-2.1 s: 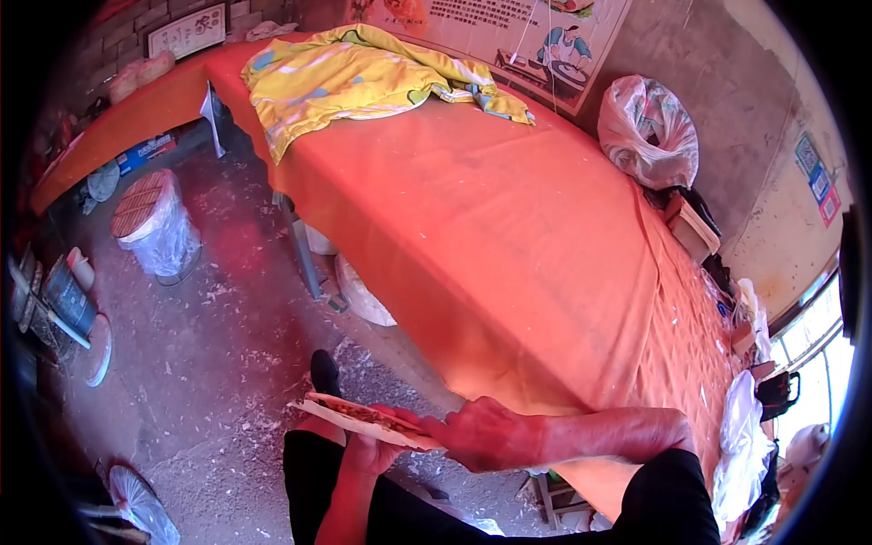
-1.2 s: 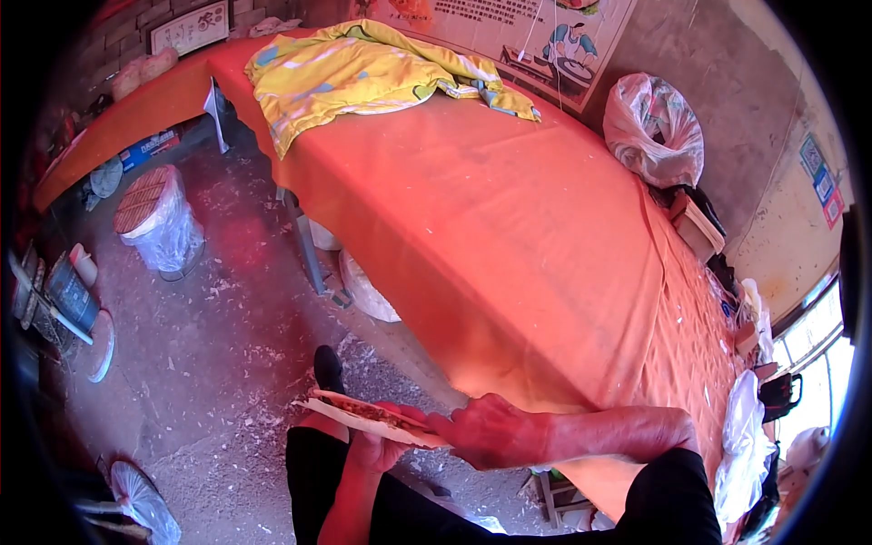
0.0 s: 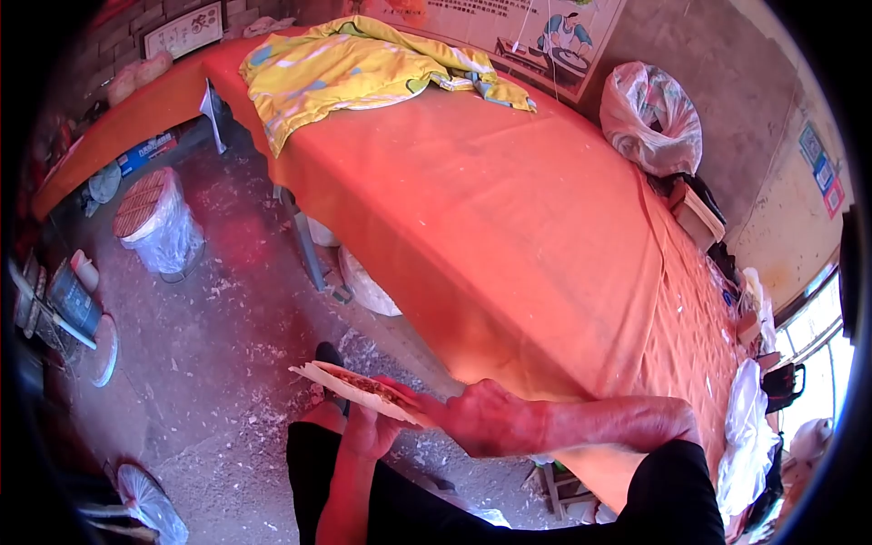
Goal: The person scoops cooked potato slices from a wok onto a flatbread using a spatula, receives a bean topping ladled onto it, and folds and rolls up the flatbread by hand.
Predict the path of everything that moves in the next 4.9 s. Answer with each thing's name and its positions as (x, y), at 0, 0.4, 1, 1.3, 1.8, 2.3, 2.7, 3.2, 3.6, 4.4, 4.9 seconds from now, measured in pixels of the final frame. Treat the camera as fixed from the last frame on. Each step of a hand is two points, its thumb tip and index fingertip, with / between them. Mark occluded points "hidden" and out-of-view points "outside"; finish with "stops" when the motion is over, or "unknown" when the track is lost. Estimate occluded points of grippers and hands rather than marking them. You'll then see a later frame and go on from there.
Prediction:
folded filled flatbread: (362, 392) (353, 371) (352, 373) (350, 363) (356, 346) (347, 372) (345, 375) (346, 376) stops
left hand: (357, 403)/(390, 378) (334, 378)/(373, 354) (328, 377)/(364, 357) (324, 367)/(362, 345) (328, 349)/(367, 327) (318, 374)/(355, 350) (317, 380)/(354, 352) (318, 383)/(355, 352) (321, 384)/(355, 354) stops
right hand: (467, 430)/(436, 398) (458, 419)/(420, 385) (453, 418)/(431, 401) (450, 414)/(429, 395) (448, 406)/(430, 383) (452, 419)/(426, 394) (452, 420)/(427, 396) (454, 422)/(426, 396) (454, 421)/(427, 396) (454, 423)/(433, 401) (454, 420)/(434, 402)

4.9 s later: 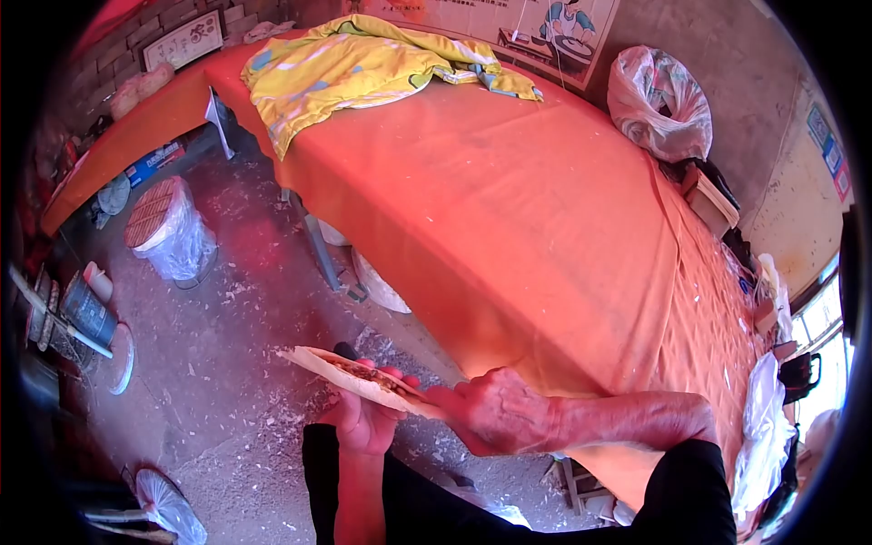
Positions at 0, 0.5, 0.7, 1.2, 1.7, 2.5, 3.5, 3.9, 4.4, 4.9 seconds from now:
left hand: (335, 390)/(366, 359) (338, 391)/(367, 360) (338, 390)/(368, 361) (340, 393)/(372, 359) (350, 396)/(375, 359) stops

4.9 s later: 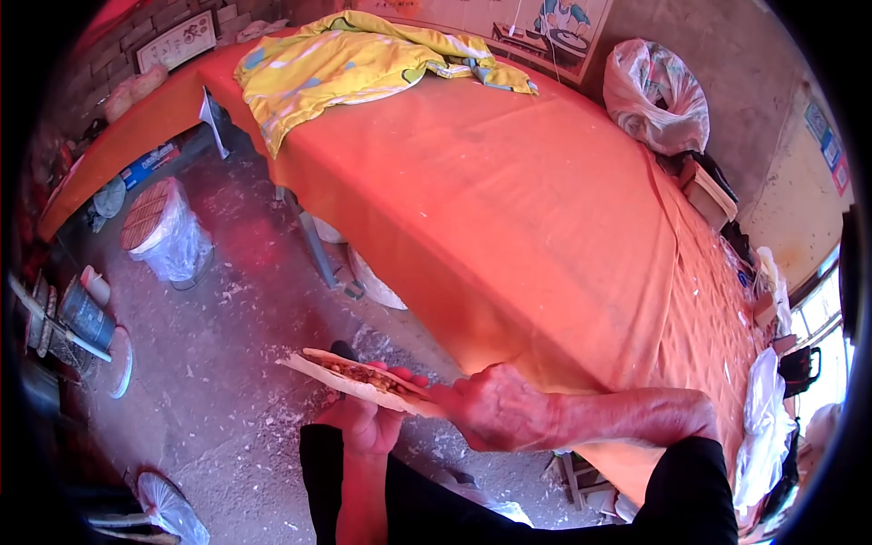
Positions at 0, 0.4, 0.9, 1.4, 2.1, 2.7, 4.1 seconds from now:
left hand: (358, 399)/(380, 360) (365, 398)/(381, 361) (368, 400)/(387, 361) (372, 395)/(389, 362) (367, 399)/(387, 362) (351, 399)/(369, 358) (340, 402)/(355, 361)

